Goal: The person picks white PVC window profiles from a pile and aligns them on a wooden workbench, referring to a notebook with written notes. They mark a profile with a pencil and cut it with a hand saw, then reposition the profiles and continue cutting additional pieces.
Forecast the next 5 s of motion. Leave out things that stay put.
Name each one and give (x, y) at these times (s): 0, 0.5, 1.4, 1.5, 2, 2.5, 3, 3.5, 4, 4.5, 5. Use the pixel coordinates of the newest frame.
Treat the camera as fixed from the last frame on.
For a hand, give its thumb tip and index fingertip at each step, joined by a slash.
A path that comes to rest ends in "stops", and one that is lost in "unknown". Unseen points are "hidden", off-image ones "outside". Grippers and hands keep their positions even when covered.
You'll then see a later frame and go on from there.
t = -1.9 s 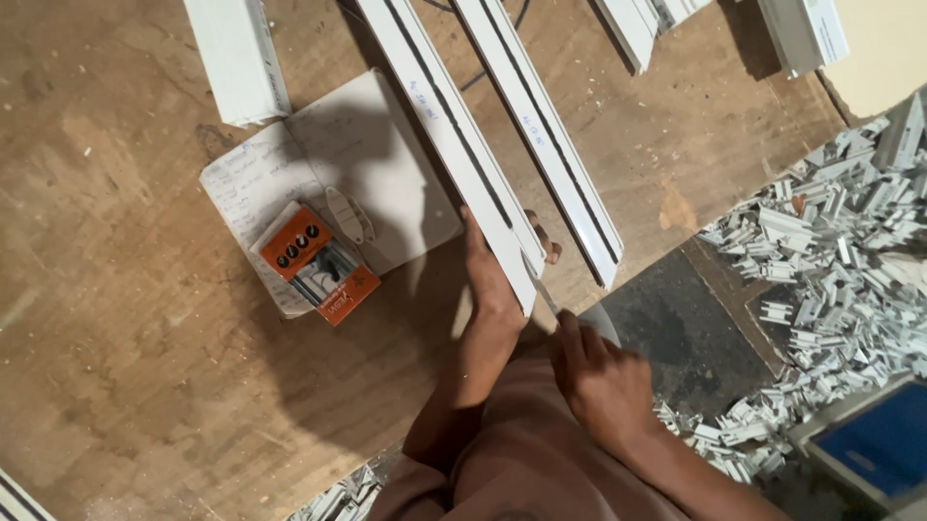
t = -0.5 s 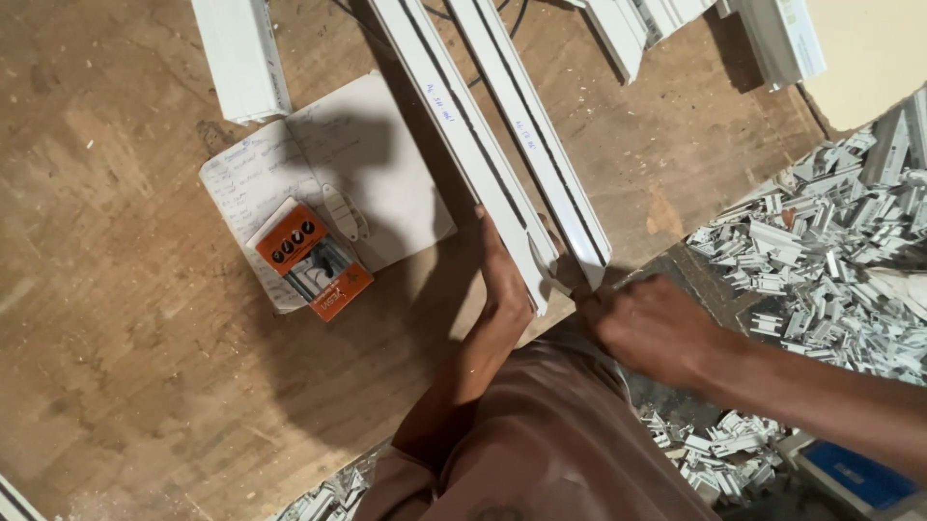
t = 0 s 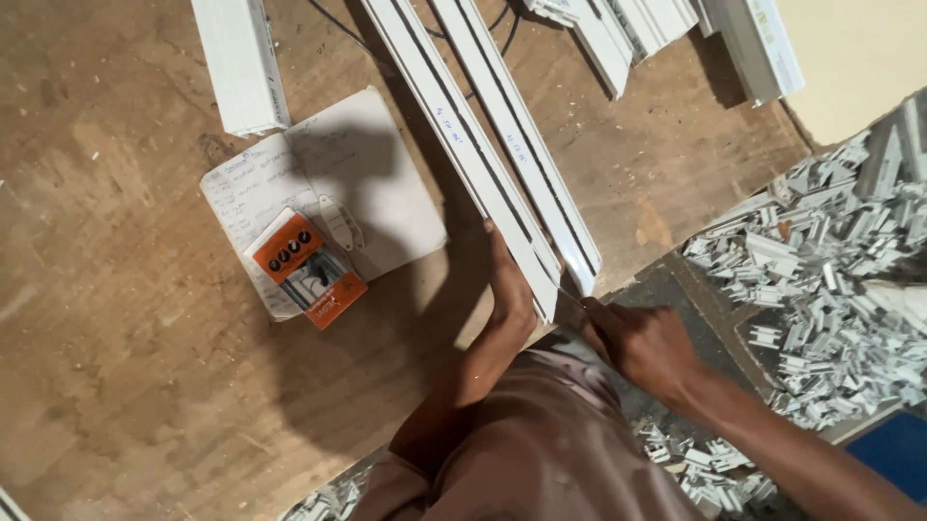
white mitred PVC profile: (465, 137) (429, 150) (430, 158) (431, 157) (446, 172) (447, 167) (440, 152) (436, 145) stops
green-handled knife: (574, 298) (558, 283) (530, 256) (521, 243) stops
thin grey seal strip: (474, 136) (439, 148) (440, 157) (441, 156) (454, 171) (457, 166) (449, 150) (443, 143) stops
left hand: (485, 225)/(532, 225) (445, 236)/(502, 239) (502, 285)/(500, 247) (503, 288)/(498, 248) (517, 296)/(522, 275) (496, 269)/(528, 272) (482, 261)/(530, 262) (474, 262)/(521, 252) (476, 256)/(520, 245) (480, 252)/(526, 252) (487, 253)/(516, 251)

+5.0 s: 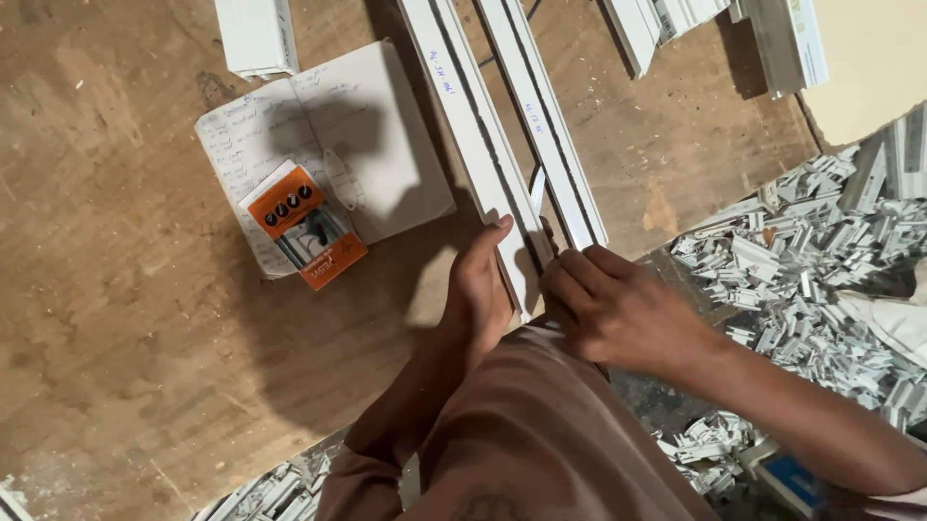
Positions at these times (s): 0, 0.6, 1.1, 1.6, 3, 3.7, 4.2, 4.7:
white mitred PVC profile: (463, 98) (455, 95) (447, 79) (455, 57) (444, 82) stops
white mitred PVC profile: (546, 119) (546, 119) (546, 119) (546, 119) (546, 119) (546, 119) (533, 109) (514, 115)
thin grey seal strip: (472, 98) (467, 94) (484, 163) (583, 299) (605, 336) (366, 286) (112, 257) (156, 251)
thin grey seal strip: (552, 119) (552, 119) (552, 119) (552, 119) (552, 119) (552, 119) (540, 108) (522, 115)
left hand: (501, 219)/(530, 220) (504, 215)/(518, 205) (486, 193)/(508, 199) (490, 163)/(502, 165) (499, 345)/(502, 341) (80, 354)/(84, 342) (339, 278)/(319, 266) (558, 258)/(557, 241)
right hand: (576, 296)/(563, 285) (574, 289)/(569, 287) (565, 280)/(549, 292) (695, 435)/(690, 437) (715, 333)/(699, 325) (631, 291)/(617, 268) (560, 244)/(593, 213) (544, 284)/(569, 237)

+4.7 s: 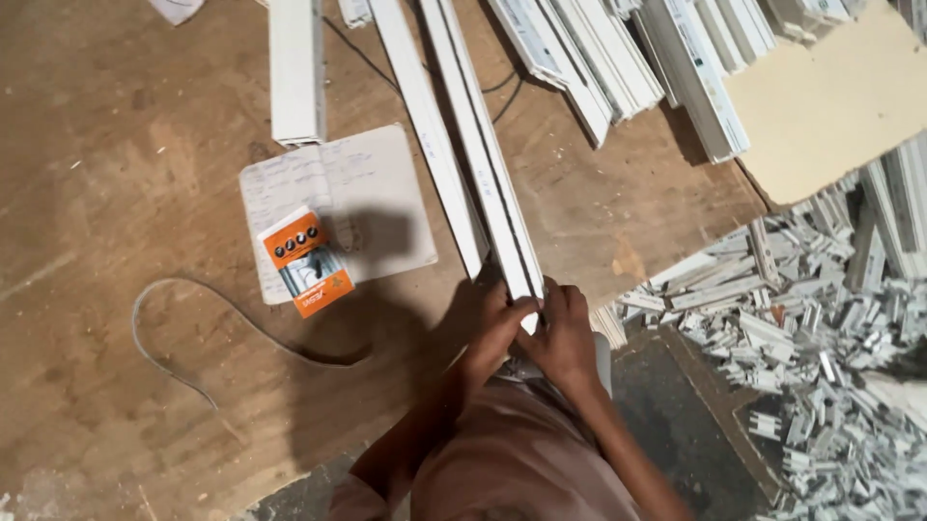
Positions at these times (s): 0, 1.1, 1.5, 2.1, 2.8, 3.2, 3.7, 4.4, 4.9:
white mitred PVC profile: (490, 174) (478, 176) (494, 167) (485, 162) (496, 165) (501, 163) (501, 162) (504, 154) (501, 150)
green-handled knife: hidden (544, 303) (596, 312) (570, 327) (560, 315) (565, 318) (573, 324) (577, 322) (569, 316)
thin grey seal strip: (495, 174) (484, 176) (499, 166) (489, 162) (500, 165) (504, 163) (506, 162) (508, 154) (507, 150)
left hand: (537, 301)/(537, 288) (490, 260)/(524, 266) (494, 244)/(556, 259) (488, 242)/(547, 261) (500, 246)/(557, 266) (504, 243)/(559, 263) (501, 245)/(560, 262) (504, 235)/(558, 251) (501, 230)/(552, 245)
right hand: (523, 323)/(544, 281) (547, 296)/(531, 289) (611, 328)/(573, 330) (582, 350)/(559, 352) (572, 356)/(568, 349) (574, 358)/(577, 349) (579, 367)/(586, 363) (577, 371)/(589, 365) (574, 369)/(585, 351)

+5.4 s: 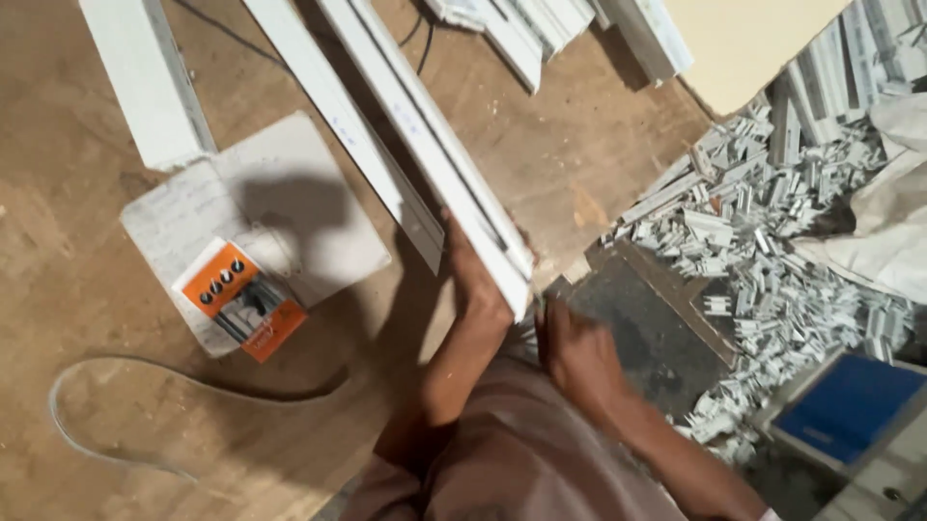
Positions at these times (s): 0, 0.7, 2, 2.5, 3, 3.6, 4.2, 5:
white mitred PVC profile: (417, 123) (402, 123) (412, 121) (416, 122) (401, 119) (402, 126) (397, 119) (390, 118)
green-handled knife: (533, 289) (600, 329) (532, 294) (527, 305) (518, 294) (507, 281) (525, 281) (500, 282)
thin grey seal strip: (426, 123) (408, 123) (420, 121) (423, 123) (411, 120) (410, 126) (404, 118) (395, 118)
left hand: (439, 208)/(498, 214) (426, 215)/(482, 220) (437, 215)/(500, 221) (438, 212)/(496, 216) (430, 211)/(484, 213) (421, 214)/(478, 215) (417, 207)/(474, 207) (407, 210)/(471, 212)
right hand: (543, 330)/(549, 316) (597, 357)/(583, 356) (542, 321)/(548, 295) (538, 326)/(544, 295) (530, 318)/(535, 289) (521, 302)/(517, 312) (537, 299)/(536, 285) (514, 300)/(513, 302)

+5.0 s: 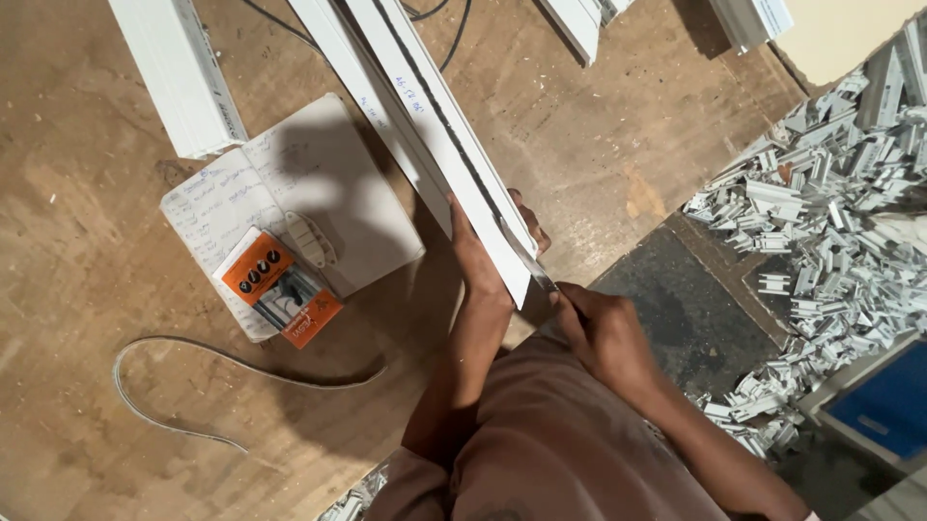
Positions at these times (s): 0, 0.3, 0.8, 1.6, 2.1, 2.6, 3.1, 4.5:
green-handled knife: (543, 279) (536, 276) (599, 308) (572, 277) (548, 273) (535, 272) (570, 306) (599, 304)
right hand: (558, 300)/(556, 300) (549, 301)/(544, 306) (623, 323)/(607, 345) (576, 299)/(573, 292) (560, 293)/(562, 297) (549, 291)/(538, 304) (585, 328)/(577, 335) (607, 318)/(601, 318)

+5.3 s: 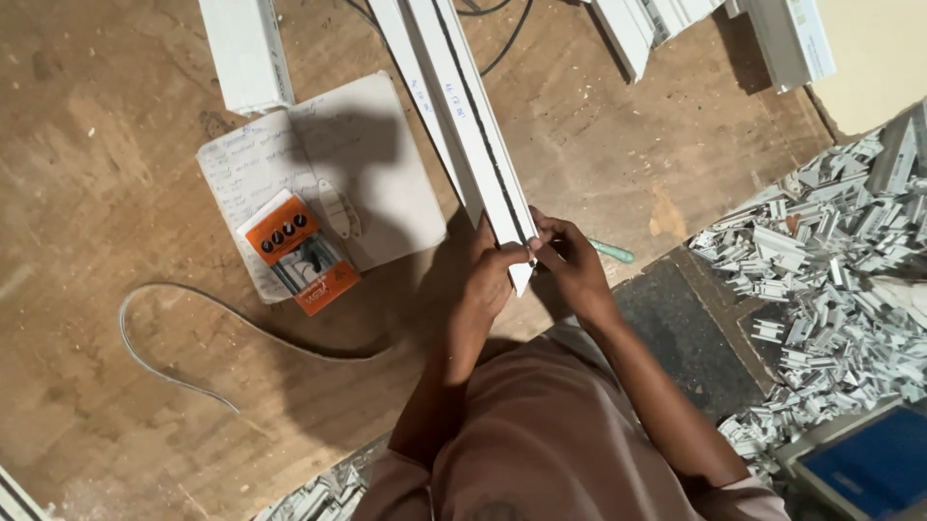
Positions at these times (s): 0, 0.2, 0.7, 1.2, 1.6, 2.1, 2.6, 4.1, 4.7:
white mitred PVC profile: (468, 98) (468, 96) (475, 92) (473, 91) (470, 93) (456, 79) (481, 65) (474, 106) (474, 106)
thin grey seal strip: (474, 98) (475, 96) (483, 92) (479, 91) (478, 92) (485, 138) (512, 144) (457, 320) (85, 377)
left hand: (528, 254)/(523, 205) (523, 249)/(520, 206) (528, 242)/(523, 208) (524, 221)/(514, 203) (498, 200)/(513, 205) (486, 183)/(508, 181) (511, 151)/(539, 163) (415, 259)/(437, 265) (99, 414)/(107, 403)
right hand: (533, 240)/(538, 217) (543, 265)/(548, 246) (553, 282)/(552, 268) (550, 265)/(550, 255) (548, 276)/(548, 262) (570, 288)/(563, 273) (612, 335)/(607, 340) (480, 344)/(462, 319) (510, 320)/(499, 306)

